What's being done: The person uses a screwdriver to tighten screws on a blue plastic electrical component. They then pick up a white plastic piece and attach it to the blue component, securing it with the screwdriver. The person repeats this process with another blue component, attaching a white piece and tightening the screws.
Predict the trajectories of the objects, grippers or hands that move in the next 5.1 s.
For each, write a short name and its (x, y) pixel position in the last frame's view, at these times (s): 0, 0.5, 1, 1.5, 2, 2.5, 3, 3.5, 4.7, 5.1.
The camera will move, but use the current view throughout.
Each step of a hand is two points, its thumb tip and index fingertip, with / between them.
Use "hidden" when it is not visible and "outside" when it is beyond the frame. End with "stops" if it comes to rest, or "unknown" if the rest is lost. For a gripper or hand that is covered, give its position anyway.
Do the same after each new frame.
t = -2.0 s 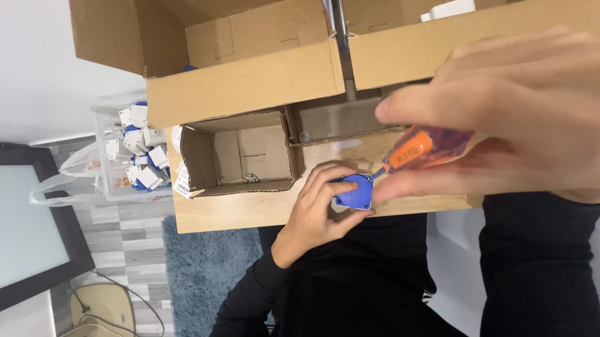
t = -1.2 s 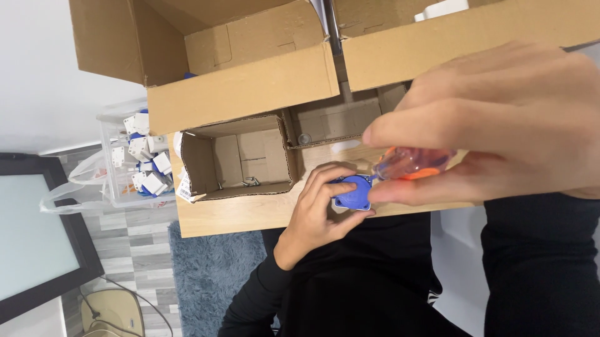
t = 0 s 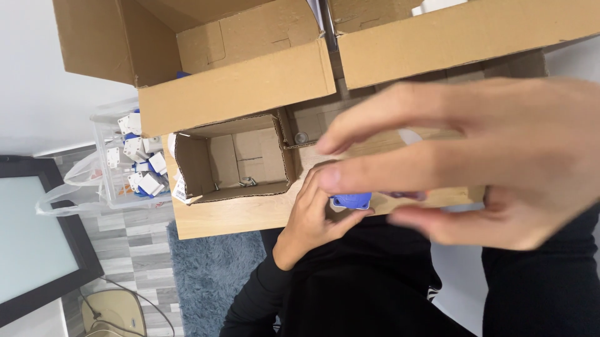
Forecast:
orange-handled screwdriver: (398, 195) (397, 189) (400, 184) (399, 191) (420, 195) (402, 184) (412, 201) (424, 207) hidden (318, 154)
left hand: (371, 210)/(347, 176) (367, 208)/(350, 184) (372, 212)/(349, 185) (367, 207)/(352, 184) (372, 213)/(350, 184) (372, 212)/(349, 186) (372, 211)/(352, 184) (374, 212)/(350, 185) (366, 200)/(350, 180) (371, 208)/(357, 186)
right hand: (402, 226)/(345, 182) (368, 205)/(345, 166) (396, 203)/(337, 173) (349, 232)/(358, 157) (369, 222)/(359, 160) (386, 246)/(353, 173) (413, 201)/(364, 184) (401, 213)/(362, 180) unknown

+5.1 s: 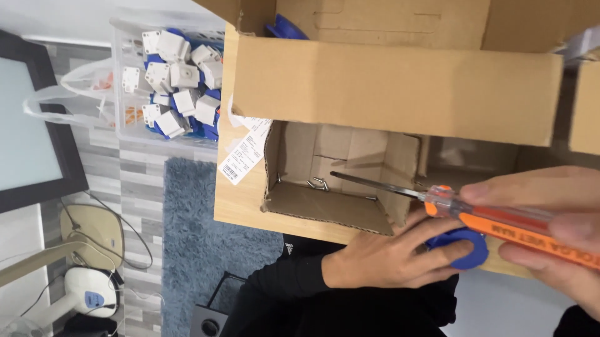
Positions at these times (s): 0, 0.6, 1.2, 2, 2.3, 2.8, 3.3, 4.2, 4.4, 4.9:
orange-handled screwdriver: (450, 204) (433, 206) (570, 248) outside outside outside outside outside outside outside
blue and white electrical socket: (459, 249) (456, 254) (443, 270) (443, 270) (443, 270) (443, 270) (451, 272) (439, 261) stops
small metal screw: hidden (321, 176) (363, 196) (387, 329) outside outside outside outside outside outside
left hand: (467, 270)/(465, 243) (461, 267)/(465, 243) outside/(358, 329) (386, 336)/(392, 335) outside outside (452, 319)/(492, 316) (440, 293)/(478, 284) (441, 296)/(476, 284) (439, 295)/(471, 282)
right hand: (508, 242)/(476, 189) (499, 243)/(459, 199) outside outside outside outside unknown

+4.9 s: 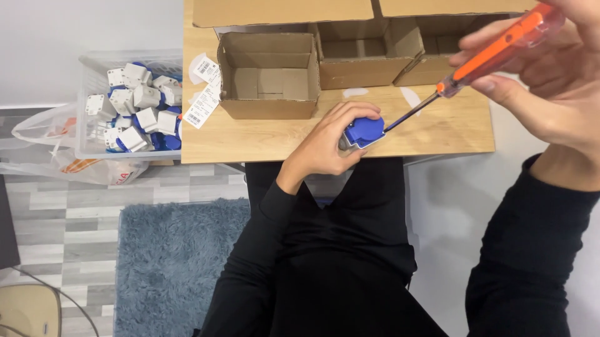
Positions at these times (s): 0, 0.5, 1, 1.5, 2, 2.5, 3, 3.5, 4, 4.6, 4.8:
orange-handled screwdriver: (452, 84) (452, 87) (452, 84) (452, 77) (453, 84) (456, 69) (451, 82) (463, 72) (454, 81) (461, 75) (450, 77)
small metal screw: (383, 133) (387, 130) (390, 127) (390, 102) (395, 100) (404, 91) (398, 106) (408, 96) (402, 109) (410, 101) (407, 106)
right hand: (477, 77)/outside (439, 74)/(517, 3) (459, 91)/(514, 4) (476, 98)/(510, 9) (436, 97)/(500, 22) (479, 82)/outside (430, 97)/(481, 29) (486, 86)/(503, 5) (433, 91)/(477, 29) (477, 96)/(498, 9) (448, 98)/(479, 21)

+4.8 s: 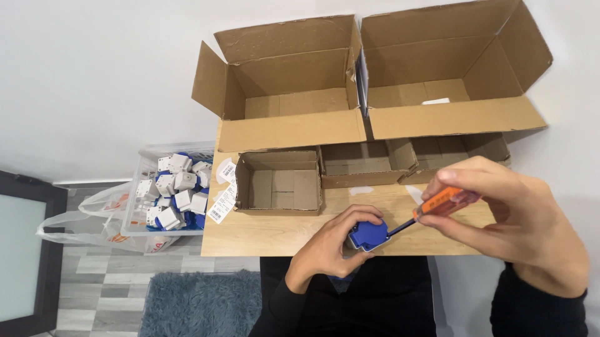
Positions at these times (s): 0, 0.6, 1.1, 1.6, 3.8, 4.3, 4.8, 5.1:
orange-handled screwdriver: (425, 212) (425, 204) (426, 211) (434, 204) hidden (458, 268) (492, 254) (469, 258)
blue and white electrical socket: (367, 235) (366, 231) (368, 233) (370, 233) (383, 224) (371, 222) stops
small metal screw: (388, 235) (387, 224) (394, 230) (404, 229) hidden hidden hidden hidden
small metal screw: hidden hidden hidden hidden (301, 228) (313, 221) (338, 219) (342, 240)
left hand: (375, 255)/(381, 223) (375, 251)/(379, 220) (376, 252)/(380, 221) (378, 253)/(380, 222) (390, 237)/(397, 212) (395, 253)/(383, 210) (337, 269)/(336, 248) (331, 251)/(332, 226)
right hand: (430, 226)/(439, 173) (442, 217)/(447, 157) (413, 215)/(438, 167) (418, 210)/(436, 167) unknown

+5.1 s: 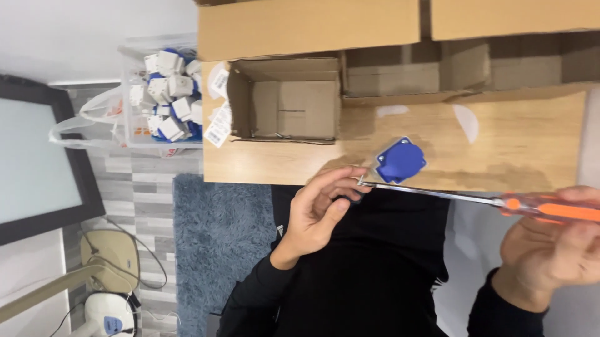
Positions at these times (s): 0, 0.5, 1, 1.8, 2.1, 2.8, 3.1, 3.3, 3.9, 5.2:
orange-handled screwdriver: (511, 204) (500, 209) (499, 211) (519, 202) (546, 199) (507, 183) (486, 193) (485, 190) (490, 190) (496, 195)
blue and white electrical socket: (399, 161) (399, 161) (399, 161) (397, 168) (392, 169) (386, 176) stops
small metal screw: (361, 180) (367, 195) (361, 199) (394, 202) (425, 191) (413, 177) stops
left hand: (348, 201)/(351, 171) (363, 197)/(364, 195) (357, 204)/(356, 199) (374, 186)/(402, 179) (380, 189)/(410, 167) (402, 199)/(400, 166) stops
right hand: (593, 225)/(558, 208) (574, 221)/outside (575, 226)/(568, 205) outside/(565, 170) outside (528, 198)/(530, 148) (521, 223)/(489, 161) (526, 202)/(502, 194) (475, 236)/(509, 181) (518, 209)/(550, 186)

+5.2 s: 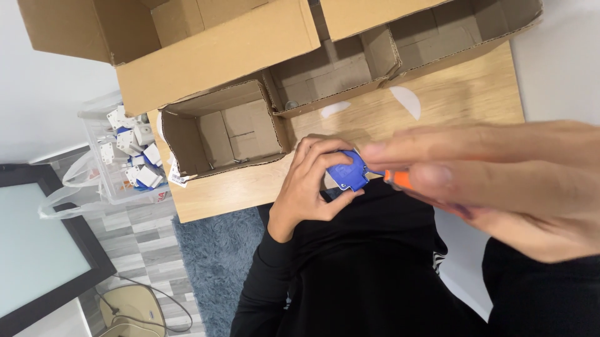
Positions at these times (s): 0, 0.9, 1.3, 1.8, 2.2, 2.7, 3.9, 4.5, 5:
orange-handled screwdriver: (401, 179) (438, 205) (420, 194) (418, 189) (411, 200) (401, 221) (497, 130) (444, 108) (416, 114)
left hand: (364, 189)/(352, 161) (364, 189)/(351, 162) (366, 190)/(352, 163) (364, 190)/(349, 156) (363, 189)/(351, 161) (363, 191)/(351, 161) (359, 193)/(352, 165) (378, 179)/(332, 139) (367, 175)/(333, 140)
right hand: (437, 183)/(422, 166) (446, 194)/(402, 180) (419, 184)/(414, 173) (449, 203)/(398, 206) (383, 200)/(404, 215) (351, 241)/(361, 175) (513, 121)/outside (469, 114)/(520, 97) (436, 119)/(448, 112)

